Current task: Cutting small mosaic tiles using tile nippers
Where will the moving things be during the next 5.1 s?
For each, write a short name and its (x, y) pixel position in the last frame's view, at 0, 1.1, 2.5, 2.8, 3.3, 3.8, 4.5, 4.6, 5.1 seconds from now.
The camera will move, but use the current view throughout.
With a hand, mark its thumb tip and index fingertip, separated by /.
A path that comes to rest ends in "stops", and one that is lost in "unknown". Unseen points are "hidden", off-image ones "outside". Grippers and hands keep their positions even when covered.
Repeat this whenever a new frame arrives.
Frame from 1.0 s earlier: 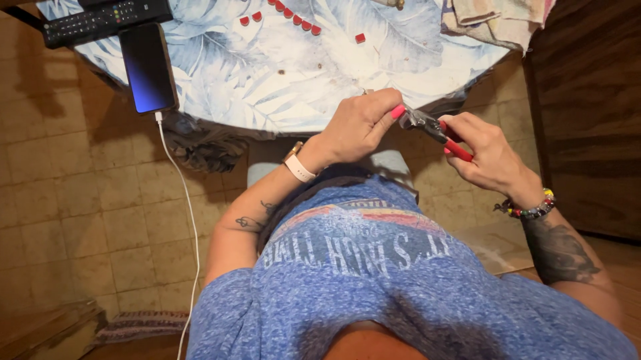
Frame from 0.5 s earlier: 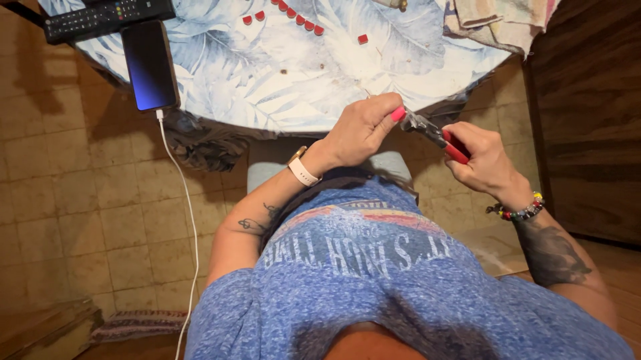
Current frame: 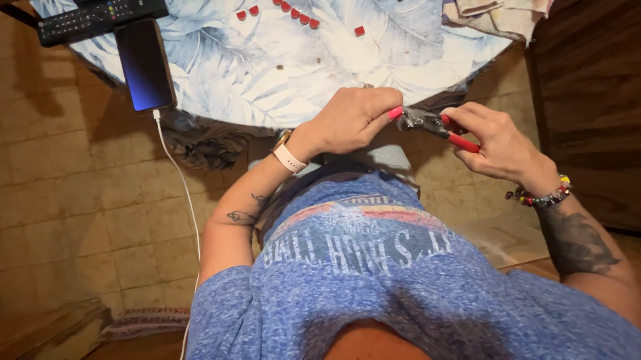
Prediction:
small mosaic tile: (404, 109) (402, 107) (419, 100) (417, 100) (411, 110) stops
left hand: (398, 112)/(386, 116) (395, 110)/(388, 119) (414, 104)/(412, 114) (412, 104)/(412, 114) (404, 113)/(411, 112) (403, 111)/(404, 116) (408, 109)/(407, 116) stops
right hand: (460, 145)/(445, 117) (462, 150)/(442, 124) (454, 152)/(447, 123) (455, 150)/(448, 130) (460, 153)/(445, 122) stops

